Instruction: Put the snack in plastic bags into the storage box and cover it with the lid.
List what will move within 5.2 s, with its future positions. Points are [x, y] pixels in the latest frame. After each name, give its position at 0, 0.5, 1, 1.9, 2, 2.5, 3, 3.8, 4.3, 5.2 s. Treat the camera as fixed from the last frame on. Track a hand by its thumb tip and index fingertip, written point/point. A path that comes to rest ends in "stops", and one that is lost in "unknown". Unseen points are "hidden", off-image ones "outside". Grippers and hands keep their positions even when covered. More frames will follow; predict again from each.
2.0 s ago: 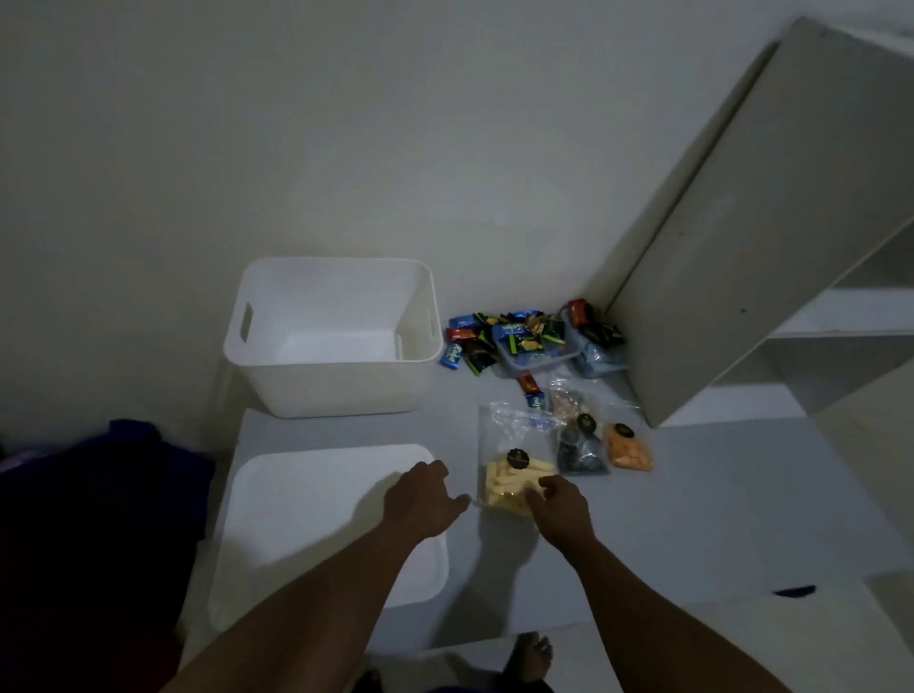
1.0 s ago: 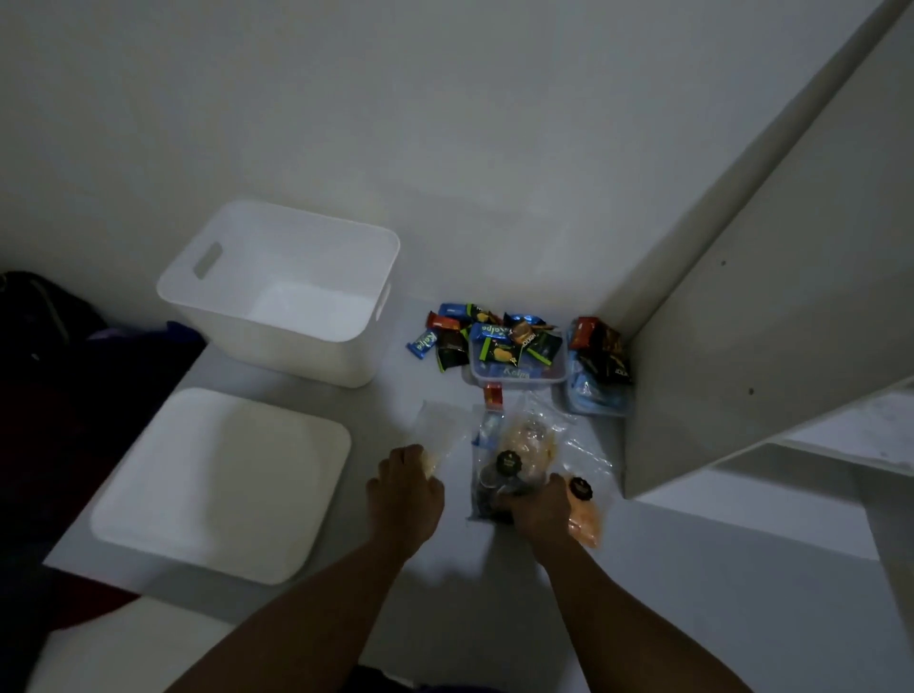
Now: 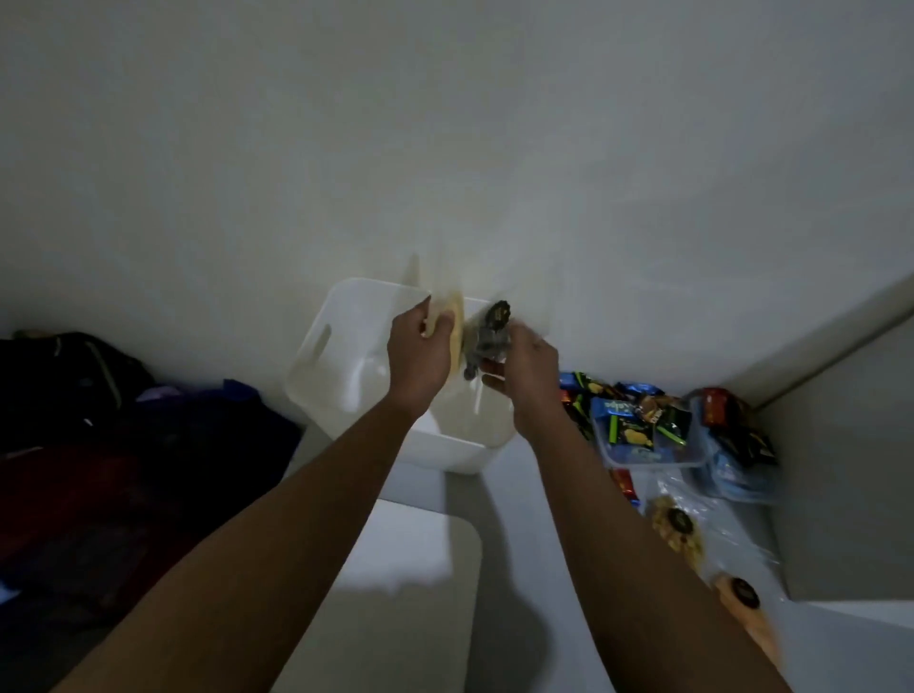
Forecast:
clear bag of yellow snack sticks: [448, 326] [469, 350] [474, 368] [463, 373] stops
clear bag of dark snacks: [490, 336] [483, 359] [484, 347] [493, 413] hidden hidden hidden hidden hidden hidden
clear bag of tan nuts: [677, 529] [677, 529] [677, 529] [677, 529] [677, 529] [693, 542] [666, 588] [589, 427] [444, 386] [449, 427]
clear bag of orange snacks: [747, 607] [747, 607] [747, 607] [747, 607] [747, 607] [726, 597] [717, 610] [646, 390] [470, 384] [474, 425]
left hand: [447, 312]/[440, 303] [469, 387]/[457, 351] [460, 399]/[469, 363] [522, 340]/[515, 332] [565, 347]/[559, 340] [711, 560]/[698, 511] [696, 632]/[666, 574] [590, 364]/[567, 368] [440, 330]/[450, 354] [470, 414]/[466, 422]
right hand: [511, 329]/[490, 335] [473, 374]/[464, 375] [488, 323]/[488, 350] [563, 396]/[562, 390] [602, 433]/[597, 428] [764, 584]/[779, 587] [742, 609]/[755, 620] [695, 379]/[675, 378] [486, 351]/[473, 372] [482, 395]/[489, 389]

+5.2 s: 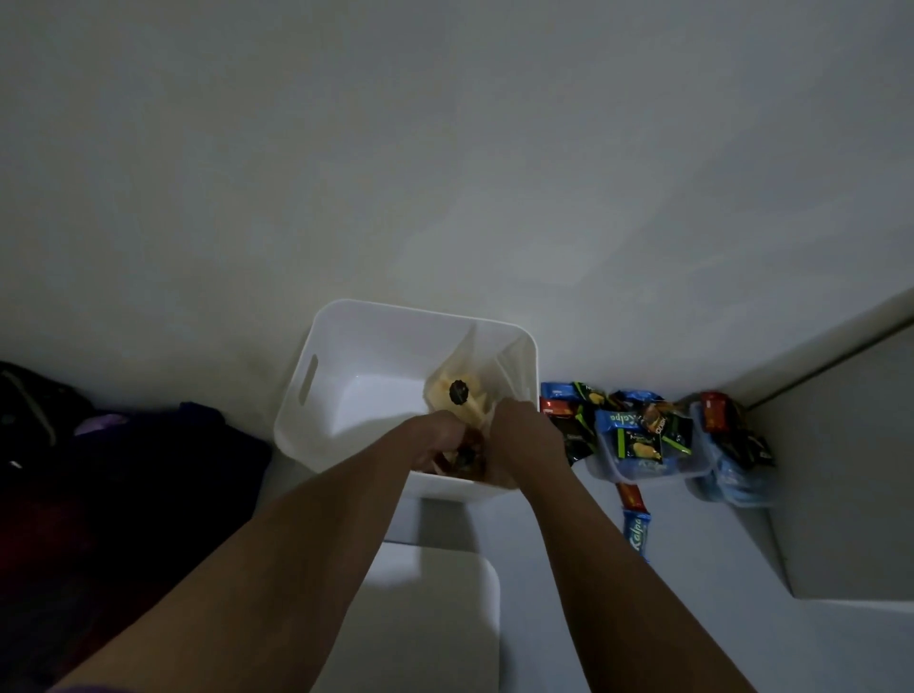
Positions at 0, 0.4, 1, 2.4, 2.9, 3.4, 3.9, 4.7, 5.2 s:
clear bag of yellow snack sticks: [457, 389] [457, 389] [472, 388] [482, 383] [471, 396] stops
clear bag of tan nuts: [454, 457] [473, 452] stops
clear bag of orange snacks: [483, 454] [489, 453] [492, 457] [511, 460] hidden hidden hidden hidden [515, 444]
clear tub of dark blue snacks: [651, 449] [651, 449] [651, 449] [651, 449] [651, 449] [657, 453] [671, 456] [607, 469] [549, 547]
clear tub of light blue snacks: [740, 476] [740, 476] [740, 476] [740, 476] [740, 476] [740, 476] [740, 470] [803, 484] [692, 512]
left hand: [480, 446]/[475, 454] [482, 419]/[477, 402] [464, 372]/[448, 389] [489, 400]/[467, 388] [667, 410]/[652, 395] [652, 466]/[601, 449] [635, 467]/[639, 469] [621, 486]/[569, 459] [555, 586]/[513, 587]
right hand: [496, 428]/[501, 419] [504, 401]/[500, 392] [519, 397]/[511, 402] [539, 405]/[535, 386] [689, 472]/[685, 460] [742, 476]/[739, 499] [738, 478]/[764, 505] [794, 519]/[865, 508] [723, 556]/[749, 554]

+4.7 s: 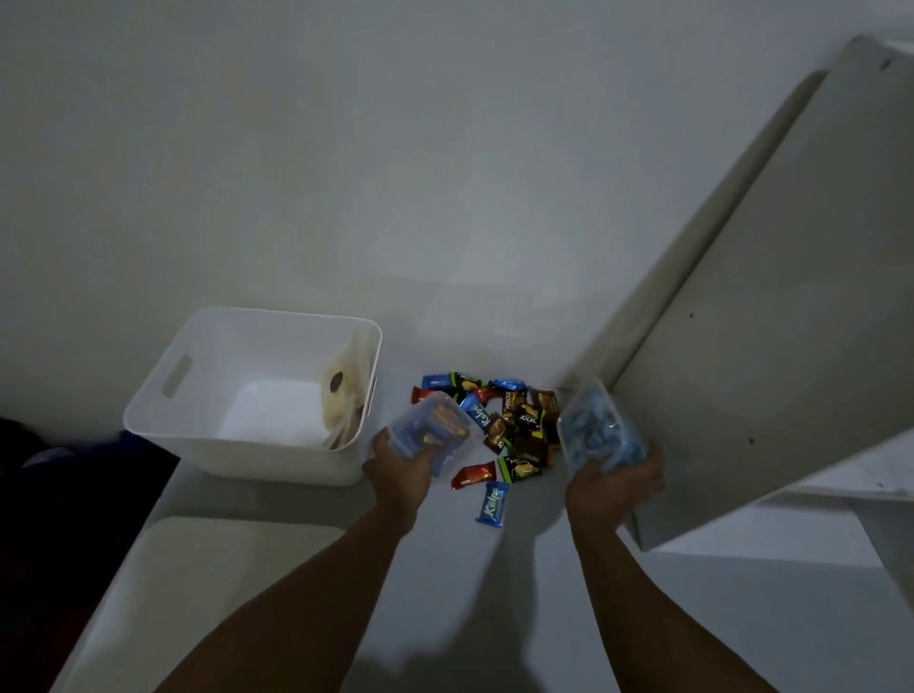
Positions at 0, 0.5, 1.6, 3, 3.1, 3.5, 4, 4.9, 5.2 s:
clear tub of dark blue snacks: [433, 432] [405, 512] [413, 558] hidden hidden hidden hidden hidden [263, 424]
clear tub of light blue snacks: [601, 430] [501, 462] [414, 540] [259, 401] [257, 398] [250, 411] [234, 408] stops
left hand: [441, 444]/[403, 427] [398, 546]/[372, 555] [401, 555]/[405, 547] [238, 410]/[232, 366] [239, 408]/[236, 365] [196, 375]/[183, 340] [193, 371]/[174, 332] [369, 358]/[362, 328] [488, 446]/[467, 389]
right hand: [591, 460]/[645, 444] [520, 495]/[547, 493] [444, 543]/[446, 555] [258, 407]/[269, 427] [264, 405]/[265, 423] [244, 412]/[279, 417] [228, 403]/[276, 407] [418, 337]/[432, 336] [497, 413]/[516, 416]

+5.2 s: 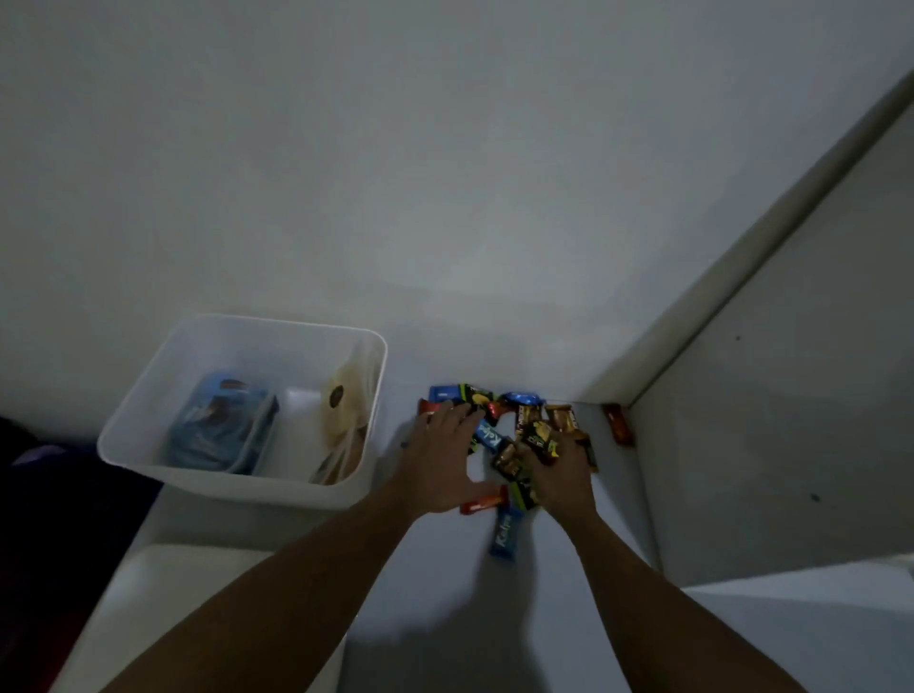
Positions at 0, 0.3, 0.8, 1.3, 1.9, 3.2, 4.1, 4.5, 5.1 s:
handful of small wrapped snacks: [474, 460] [474, 460] [464, 456] [463, 466] [461, 453] [299, 418] [291, 437] stops
handful of small wrapped snacks: [537, 449] [537, 449] [534, 462] [529, 471] [526, 445] [332, 383] [312, 430] stops
handful of small wrapped snacks: [536, 409] [536, 409] [536, 409] [536, 409] [536, 409] [536, 409] [536, 409] [536, 409] [514, 408]
left hand: [503, 482]/[479, 412] [512, 535]/[481, 429] [504, 512]/[489, 438] [488, 487]/[484, 454] [459, 467]/[472, 441] [272, 379]/[296, 403] [436, 353]/[430, 342] [480, 435]/[470, 385] [478, 421]/[468, 402]
right hand: [512, 441]/[532, 441] [504, 527]/[542, 441] [511, 498]/[516, 426] [505, 496]/[508, 464] [515, 450]/[517, 432] [294, 352]/[297, 379] [475, 361]/[468, 368] [564, 423]/[590, 412] [489, 428]/[519, 387]

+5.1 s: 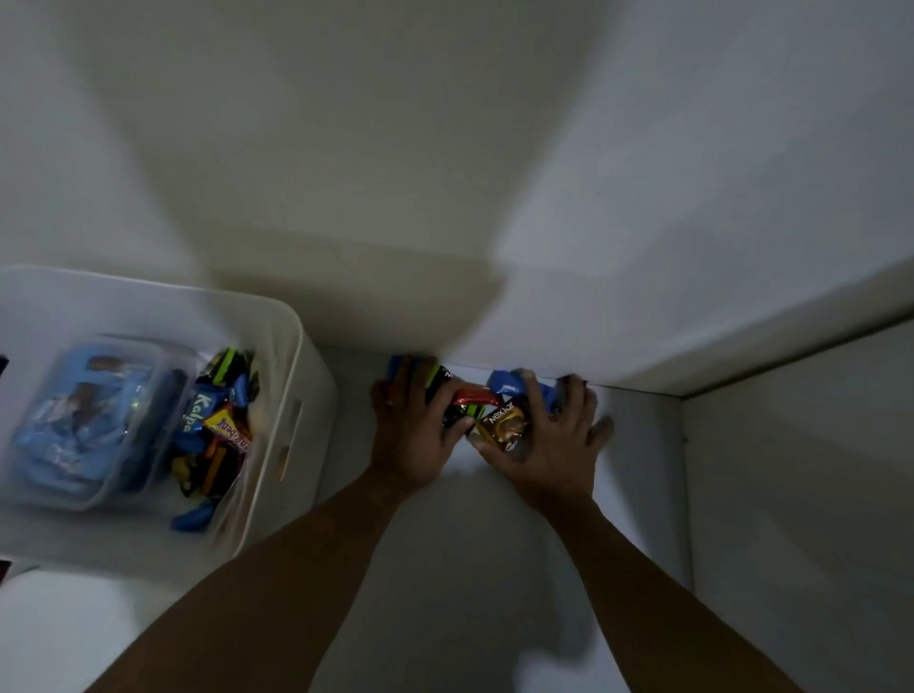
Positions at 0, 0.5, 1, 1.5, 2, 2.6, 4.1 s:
handful of small wrapped snacks: [431, 387] [443, 402] [447, 408] [447, 409] [445, 411] [455, 421] [144, 472]
handful of small wrapped snacks: [517, 404] [508, 396] [504, 407] [498, 409] [500, 415] [542, 410] [256, 366]
left hand: [466, 417]/[454, 385] [454, 416]/[457, 381] [441, 419]/[444, 402] [439, 420]/[442, 403] [439, 421]/[445, 404] [446, 438]/[456, 418] [66, 442]/[114, 440]
right hand: [477, 437]/[528, 372] [484, 425]/[490, 394] [498, 420]/[500, 400] [485, 424]/[483, 398] [487, 431]/[487, 398] [515, 439]/[523, 428] [94, 392]/[183, 406]

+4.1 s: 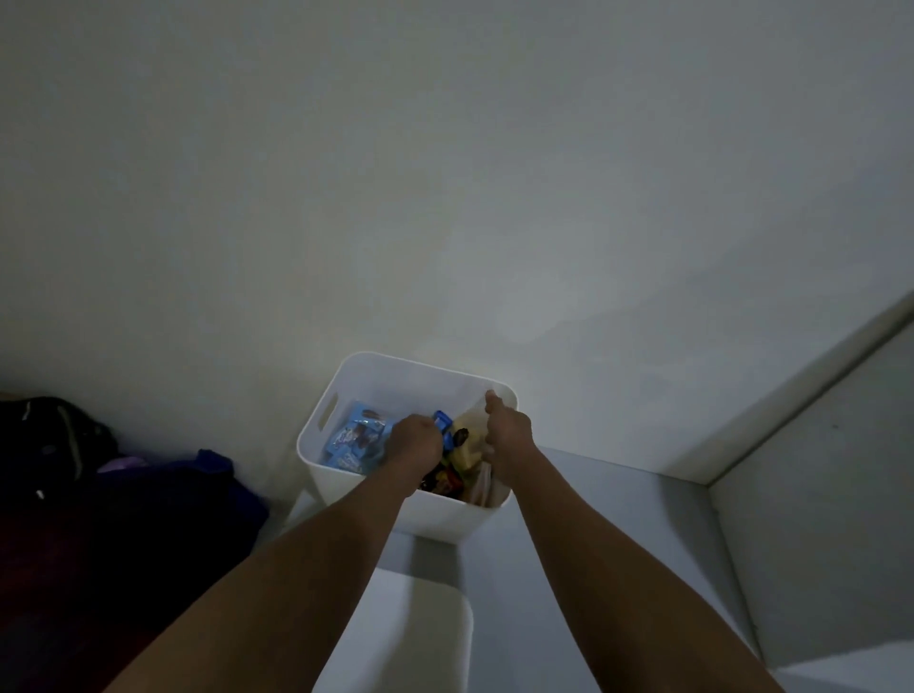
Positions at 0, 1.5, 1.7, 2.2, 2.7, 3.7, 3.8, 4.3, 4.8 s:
white plastic lid: [400, 636] [343, 684] [333, 678] [360, 525] [414, 436] [416, 425] stops
handful of small wrapped snacks: [433, 460] [410, 461] [410, 461] hidden hidden hidden hidden hidden hidden
left hand: [426, 426]/[431, 435] outside/[201, 660] outside/[194, 667] [260, 570]/[217, 528] [342, 467]/[299, 412] [345, 416]/[312, 413] [347, 415]/[313, 407] [353, 407]/[321, 396] [374, 407]/[377, 378]
right hand: [487, 389]/[487, 414] outside outside [400, 628]/[453, 617] [459, 491]/[517, 485] [481, 456]/[515, 459] [483, 453]/[520, 447] [484, 448]/[514, 431] [452, 416]/[479, 388]

